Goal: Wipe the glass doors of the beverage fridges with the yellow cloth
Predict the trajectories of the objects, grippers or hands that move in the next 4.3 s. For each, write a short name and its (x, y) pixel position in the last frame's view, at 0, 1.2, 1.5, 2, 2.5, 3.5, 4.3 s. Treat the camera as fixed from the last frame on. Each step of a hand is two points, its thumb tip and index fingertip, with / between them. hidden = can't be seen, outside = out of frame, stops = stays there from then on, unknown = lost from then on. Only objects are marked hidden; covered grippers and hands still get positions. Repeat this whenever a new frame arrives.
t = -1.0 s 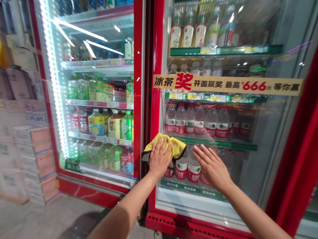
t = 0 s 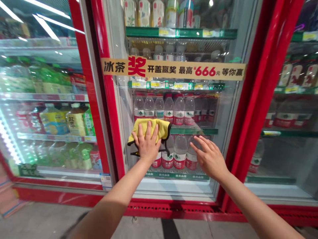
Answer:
yellow cloth with dark trim: (150, 133) (195, 140) (205, 133) (211, 130) (222, 113) (216, 128) (219, 103)
left hand: (160, 141)/(159, 127) (198, 146)/(211, 138) (212, 145)/(223, 135) (217, 137)/(228, 132) (227, 122)/(240, 115) (220, 137)/(229, 129) (224, 115)/(234, 102)
right hand: (198, 154)/(190, 145) (232, 153)/(225, 150) (245, 149)/(235, 144) (249, 144)/(237, 140) (253, 129)/(244, 125) (239, 145)/(238, 129) (243, 115)/(240, 100)

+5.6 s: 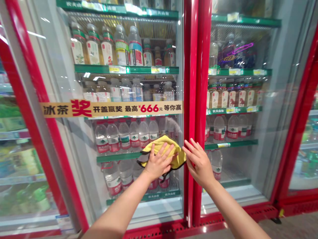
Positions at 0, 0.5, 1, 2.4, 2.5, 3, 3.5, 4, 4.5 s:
yellow cloth with dark trim: (163, 153) (155, 156) (142, 151) (111, 154) (98, 155) (78, 169) (72, 175) (65, 175) (75, 156)
left hand: (171, 161)/(176, 152) (163, 165)/(167, 160) (150, 161)/(154, 150) (120, 162)/(121, 148) (112, 161)/(107, 147) (92, 169)/(84, 155) (83, 174)/(70, 163) (78, 175)/(62, 164) (85, 156)/(80, 141)
right hand: (188, 158)/(180, 147) (179, 162)/(169, 152) (168, 166)/(157, 157) (137, 171)/(124, 166) (137, 173)/(125, 167) (122, 172)/(109, 166) (124, 172)/(112, 166) (120, 172)/(108, 168) (123, 162)/(113, 157)

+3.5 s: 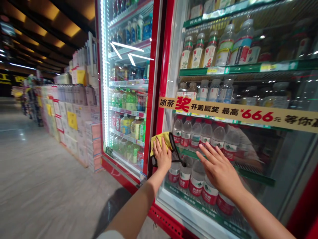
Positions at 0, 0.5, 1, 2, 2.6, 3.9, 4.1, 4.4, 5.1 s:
yellow cloth with dark trim: (161, 145) (159, 143) (167, 132) (179, 138) (188, 130) (233, 140) (228, 149) (246, 148) (258, 148)
left hand: (167, 147)/(162, 136) (164, 147)/(160, 135) (172, 135)/(172, 123) (186, 143)/(190, 131) (199, 136)/(197, 121) (242, 155)/(258, 143) (240, 162)/(256, 149) (258, 164)/(280, 152) (269, 164)/(295, 148)
right hand: (206, 163)/(196, 153) (204, 162)/(194, 153) (208, 155)/(199, 145) (226, 160)/(217, 151) (253, 166)/(241, 155) (281, 188)/(270, 177) (296, 190)/(280, 177) (309, 188)/(284, 172) (289, 178)/(283, 152)

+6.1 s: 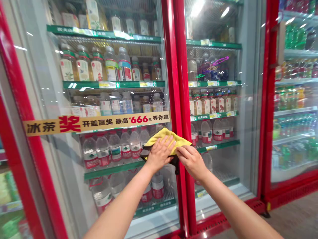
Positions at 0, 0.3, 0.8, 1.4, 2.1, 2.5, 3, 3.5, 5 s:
yellow cloth with dark trim: (165, 144) (164, 137) (165, 141) (161, 135) (158, 122) (142, 122) (128, 123) (112, 131) (68, 149)
left hand: (172, 155)/(175, 142) (170, 142)/(173, 130) (170, 148)/(173, 134) (168, 145)/(170, 131) (170, 128)/(172, 114) (153, 129)/(154, 115) (140, 128)/(138, 113) (127, 135)/(124, 120) (83, 149)/(82, 133)
right hand: (177, 156)/(174, 155) (180, 148)/(171, 139) (177, 149)/(170, 139) (176, 142)/(168, 133) (179, 127)/(171, 117) (179, 131)/(169, 120) (167, 129)/(157, 117) (158, 132)/(147, 124) (146, 142)/(141, 131)

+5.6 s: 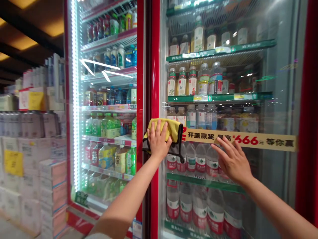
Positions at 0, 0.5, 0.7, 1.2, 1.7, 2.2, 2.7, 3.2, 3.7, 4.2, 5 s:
yellow cloth with dark trim: (164, 134) (159, 134) (159, 138) (160, 134) (178, 136) (188, 136) (202, 136) (215, 133) (218, 128) (220, 123) (231, 139)
left hand: (169, 138)/(167, 125) (164, 138)/(159, 125) (164, 140)/(160, 127) (167, 136)/(165, 124) (184, 138)/(187, 126) (200, 142)/(205, 128) (214, 142)/(221, 128) (228, 137)/(236, 122) (223, 136)/(232, 117) (234, 134)/(244, 119) (249, 155)/(262, 141)
right hand: (220, 156)/(212, 144) (217, 157)/(212, 145) (217, 157)/(212, 145) (217, 157)/(211, 145) (218, 156)/(210, 144) (246, 153)/(235, 141) (263, 154)/(251, 139) (279, 151)/(266, 134) (253, 144)/(239, 134) (243, 123)/(229, 125) (280, 153)/(264, 139)

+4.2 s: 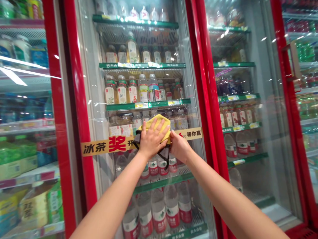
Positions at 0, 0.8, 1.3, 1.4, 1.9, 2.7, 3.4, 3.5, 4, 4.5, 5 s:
yellow cloth with dark trim: (155, 131) (168, 144) (178, 138) (176, 132) (186, 130) (197, 127) (187, 122) (184, 114) (172, 113) (154, 116) (136, 124)
left hand: (167, 139)/(171, 126) (181, 153)/(186, 140) (192, 147)/(197, 134) (191, 141)/(196, 128) (195, 131)/(202, 127) (208, 140)/(214, 132) (198, 131)/(203, 118) (197, 123)/(199, 110) (188, 121)/(188, 106) (169, 124)/(169, 109) (153, 130)/(151, 116)
right hand: (168, 129)/(161, 132) (196, 146)/(188, 138) (208, 145)/(199, 142) (211, 143)/(202, 140) (219, 144)/(211, 139) (224, 139)/(216, 133) (215, 130)/(207, 124) (212, 126)/(204, 117) (210, 130)/(204, 116) (192, 130)/(184, 119) (178, 135)/(166, 124)

